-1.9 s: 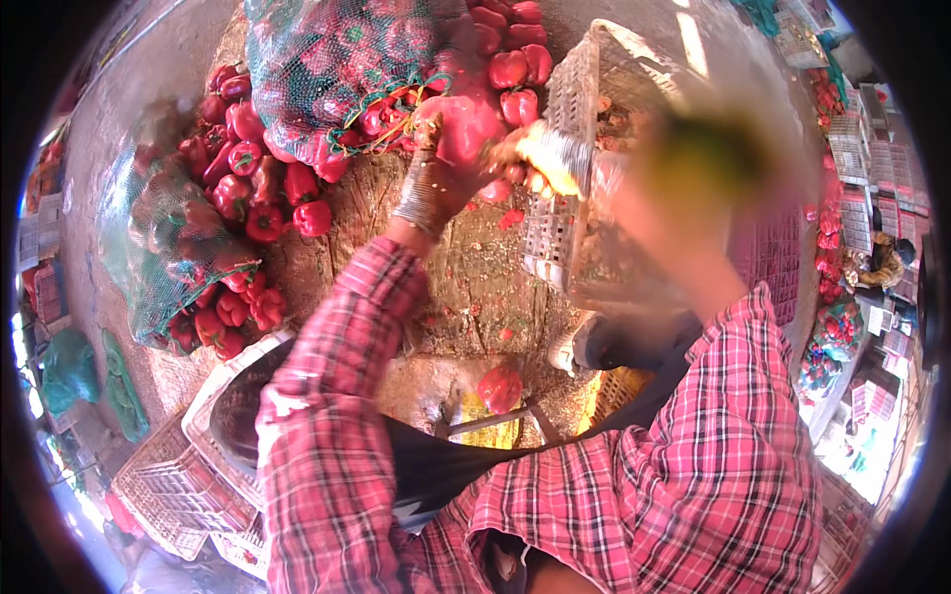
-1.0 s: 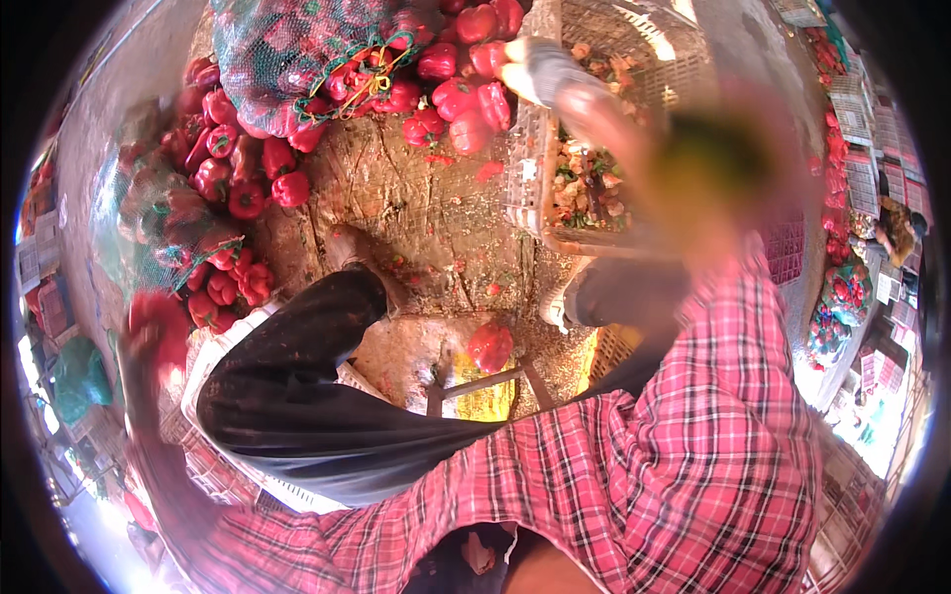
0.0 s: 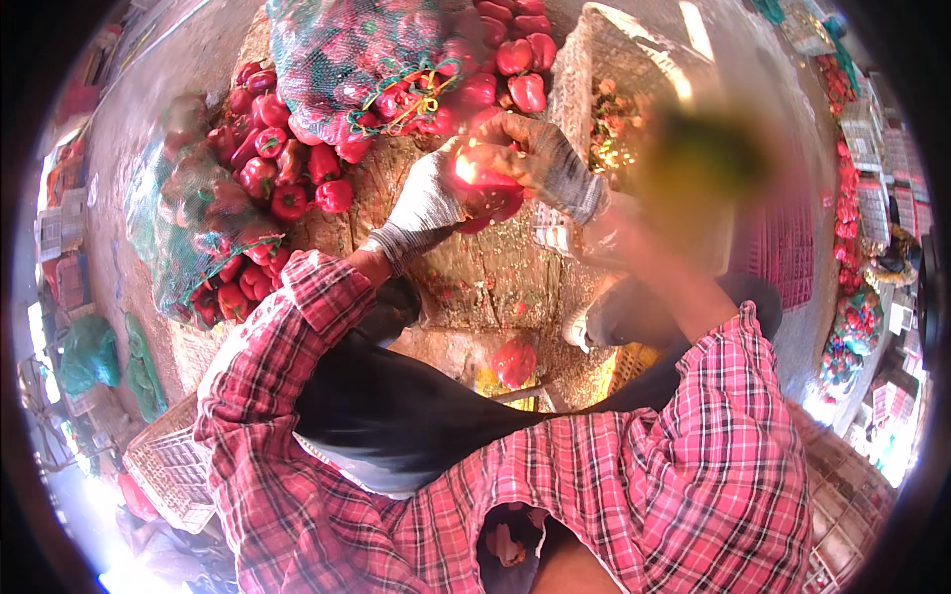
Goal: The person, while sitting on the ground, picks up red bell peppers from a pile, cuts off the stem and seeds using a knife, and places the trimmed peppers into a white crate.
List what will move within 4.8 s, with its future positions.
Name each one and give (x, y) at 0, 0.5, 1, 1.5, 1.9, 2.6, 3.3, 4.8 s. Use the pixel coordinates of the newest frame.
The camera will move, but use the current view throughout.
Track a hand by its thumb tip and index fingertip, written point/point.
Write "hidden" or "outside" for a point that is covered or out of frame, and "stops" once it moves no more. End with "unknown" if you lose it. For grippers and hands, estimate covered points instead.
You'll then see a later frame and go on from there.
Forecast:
red bell pepper: (487, 183) (509, 212) (488, 206) (213, 387) hidden hidden hidden hidden
red bell pepper: (526, 92) (526, 92) (526, 92) (526, 92) (513, 95) (541, 167) (539, 220) (532, 213)
left hand: (498, 203)/(480, 149) (532, 235)/(524, 210) (483, 213)/(486, 178) (203, 349)/(197, 332) (229, 331)/(223, 312) (532, 167)/(498, 117) (496, 158)/(506, 151) (509, 212)/(525, 199)
right hand: (478, 157)/(474, 148) (515, 166)/(518, 171) (639, 112)/(639, 116) (553, 94)/(562, 96) (515, 92)/(528, 92) (558, 126)/(532, 117) (548, 197)/(533, 168) (525, 238)/(520, 243)

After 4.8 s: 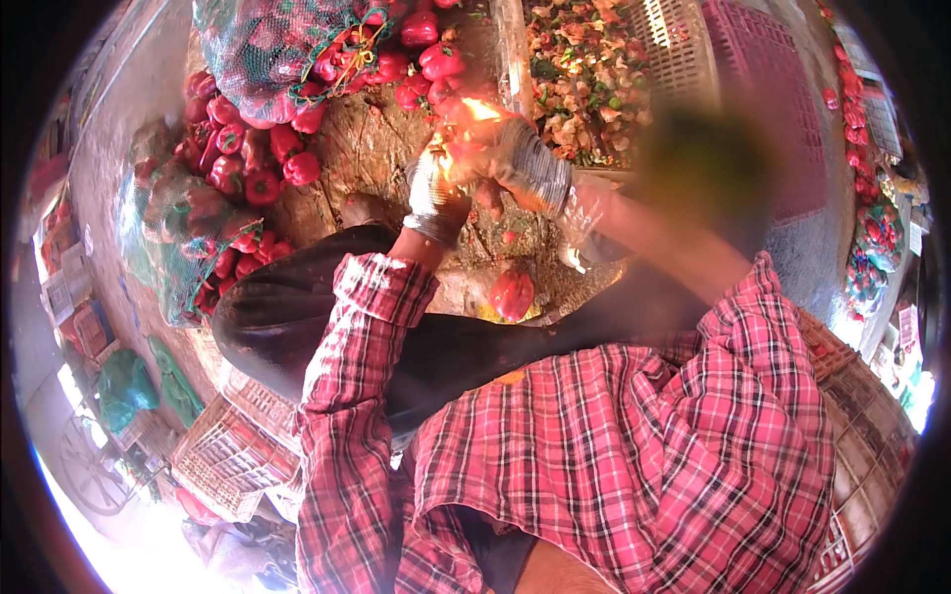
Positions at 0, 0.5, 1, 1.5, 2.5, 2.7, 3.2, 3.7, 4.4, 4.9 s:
red bell pepper: (467, 137) (154, 282) hidden hidden hidden hidden hidden hidden hidden hidden
red bell pepper: (441, 61) (441, 61) (441, 61) (466, 82) (466, 98) (477, 99) (461, 86) (453, 78) (459, 90) (439, 124)
left hand: (456, 141)/(473, 125) (154, 295)/(135, 271) (198, 382)/(191, 369) (404, 55)/(417, 48) (456, 59)/(472, 67) (482, 56)/(478, 74) (435, 49)/(443, 63) (452, 48)/(464, 56) (476, 52)/(484, 52) (517, 142)/(513, 113)
right hand: (463, 166)/(462, 171) (524, 23)/(531, 9) (482, 65)/(488, 67) (488, 90)/(492, 104) (498, 123)/(490, 136) (506, 129)/(500, 141) (502, 116)/(503, 131) (506, 140)/(513, 139) (548, 100)/(554, 70) (601, 105)/(614, 112)

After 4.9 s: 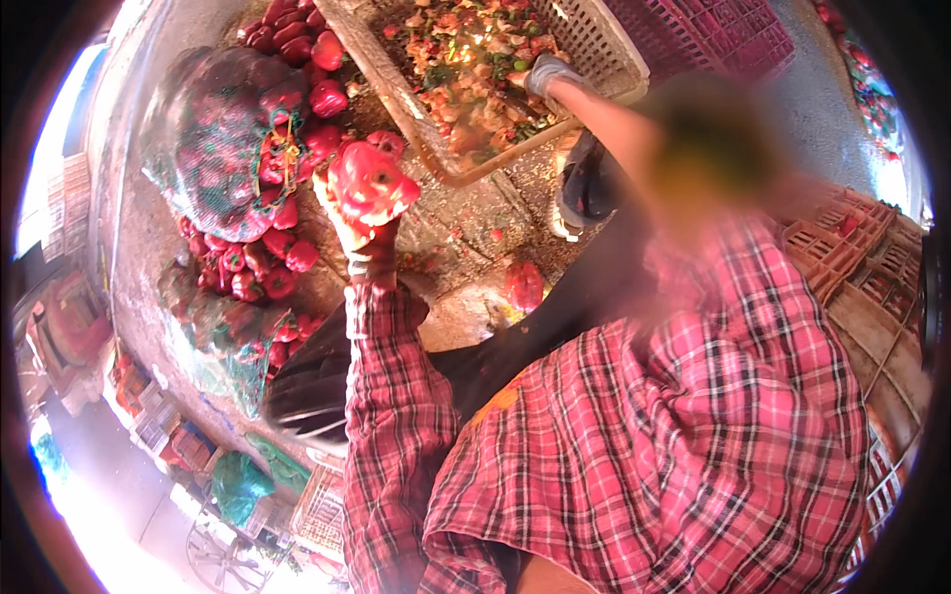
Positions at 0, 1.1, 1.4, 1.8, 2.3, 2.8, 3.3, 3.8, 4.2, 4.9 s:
red bell pepper: (370, 183) (430, 178) (396, 168) (358, 163) (381, 162) (394, 182) (421, 192) (373, 226) (419, 191) hidden
curved knife with wooden handle: hidden (427, 147) (412, 155) (508, 100) (402, 163) (370, 142) (374, 144) (359, 171) (349, 191) (370, 98)
left hand: (408, 179)/(390, 157) (413, 212)/(403, 194) (368, 204)/(361, 181) (336, 205)/(316, 182) (353, 209)/(305, 180) (346, 218)/(325, 189) (359, 220)/(367, 202) (323, 252)/(329, 236) (326, 270)/(333, 238) (257, 374)/(256, 360)
right hand: (509, 76)/(529, 73) (439, 171)/(457, 166) (434, 177)/(443, 171) (490, 92)/(497, 100) (428, 191)/(436, 184) (408, 179)/(402, 162) (387, 204)/(385, 186) (369, 163)/(363, 160) (361, 209)/(369, 200) (377, 125)/(399, 135)

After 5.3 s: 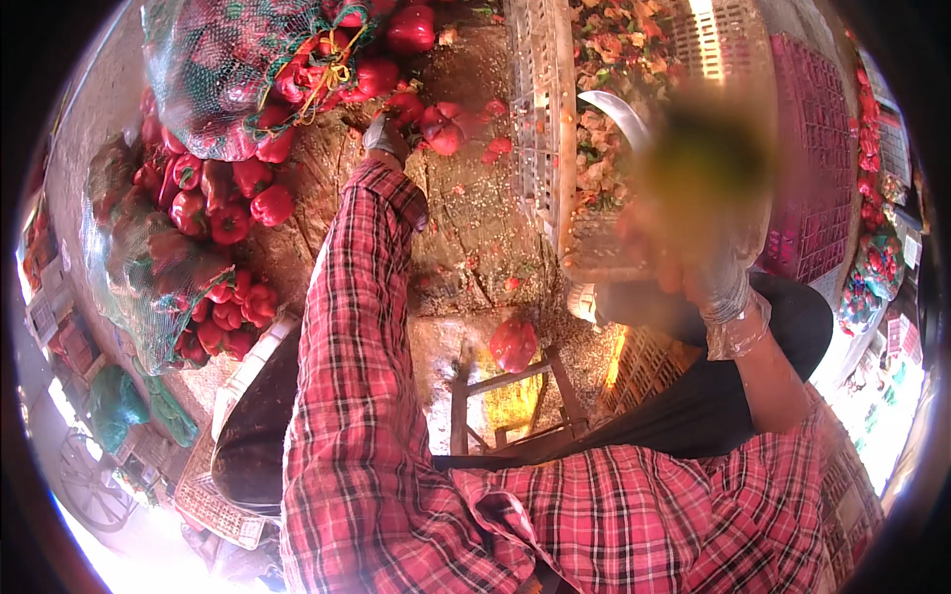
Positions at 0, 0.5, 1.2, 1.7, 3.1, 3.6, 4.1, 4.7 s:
red bell pepper: (403, 108) (527, 120) (489, 96) (516, 82) (518, 138) (135, 354) hidden hidden
red bell pepper: (443, 128) (443, 128) (443, 128) (443, 128) (443, 128) (443, 128) (443, 128) (477, 128)
curved knife with wooden handle: (639, 137) (585, 125) (657, 98) (550, 152) hidden (662, 102) (670, 117) (593, 142)
left hand: (431, 114)/(429, 106) (479, 112)/(497, 106) (461, 104)/(461, 90) (484, 84)/(477, 78) (511, 155)/(514, 126) (140, 365)/(134, 348) (408, 164)/(389, 117) (490, 130)/(472, 116)
right hand: (650, 204)/(644, 219) (554, 144)/(556, 150) (631, 119)/(625, 125) (554, 172)/(559, 181) (537, 181)/(535, 154) (632, 118)/(642, 102) (656, 129)/(649, 142) (593, 165)/(600, 163)

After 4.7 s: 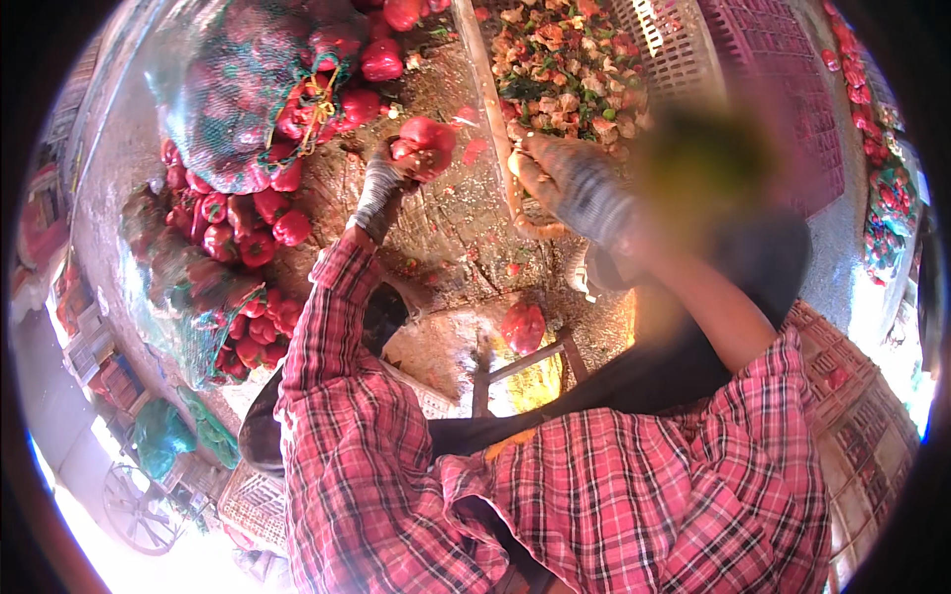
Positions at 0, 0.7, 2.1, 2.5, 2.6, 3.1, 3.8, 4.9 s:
red bell pepper: (425, 147) (568, 218) (221, 464) hidden hidden hidden hidden hidden
red bell pepper: (523, 327) (523, 327) (523, 327) (523, 327) (523, 327) (523, 310) (394, 283) (394, 351)
curved knife with wooden handle: (514, 137) (564, 103) hidden hidden hidden hidden (431, 232) (461, 190)
left hand: (434, 148)/(418, 137) (592, 251)/(588, 220) (226, 433)/(220, 419) (331, 375)/(305, 353) (468, 323)/(455, 290) (520, 300)/(515, 292) (400, 246)/(368, 230) (366, 305)/(384, 270)
right hand: (517, 160)/(530, 153) (538, 105)/(525, 122) (529, 161)/(522, 144) (614, 192)/(609, 177) (623, 211)/(617, 196) (632, 237)/(624, 224) (435, 255)/(449, 254) (448, 221)/(450, 207)

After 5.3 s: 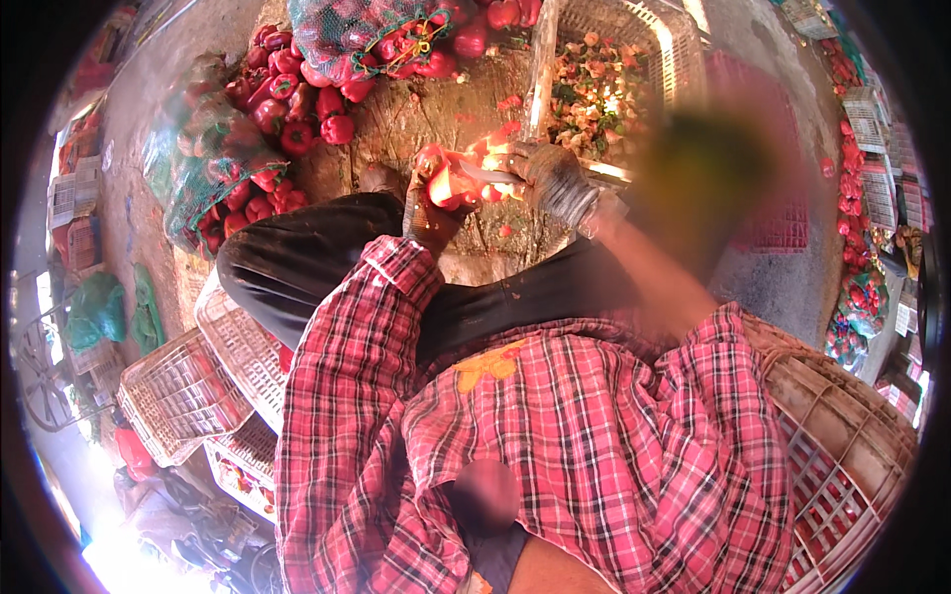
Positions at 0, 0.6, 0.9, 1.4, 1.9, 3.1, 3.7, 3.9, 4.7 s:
red bell pepper: (467, 175) (496, 178) (499, 179) (516, 165) (507, 166) (125, 299) hidden hidden hidden
dark red bell pepper: (300, 102) (300, 102) (300, 102) (300, 102) (300, 102) (300, 102) (300, 102) (306, 97) (378, 54)
curved knife with wooden handle: (499, 177) (538, 135) (526, 143) (543, 122) (570, 113) hidden (431, 65) (430, 61) (425, 49)
left hand: (428, 158)/(454, 160) (468, 163)/(488, 151) (480, 165)/(493, 156) (483, 149)/(500, 142) (451, 146)/(474, 145) (184, 408)/(162, 390) (280, 153)/(270, 145) (319, 115)/(300, 101) (371, 70)/(361, 53)
right hand: (507, 185)/(504, 166) (522, 151)/(535, 161) (500, 158)/(516, 164) (517, 160)/(514, 144) (541, 139)/(534, 133) (177, 239)/(185, 215) (418, 95)/(420, 104) (515, 153)/(516, 151) (408, 69)/(416, 75)

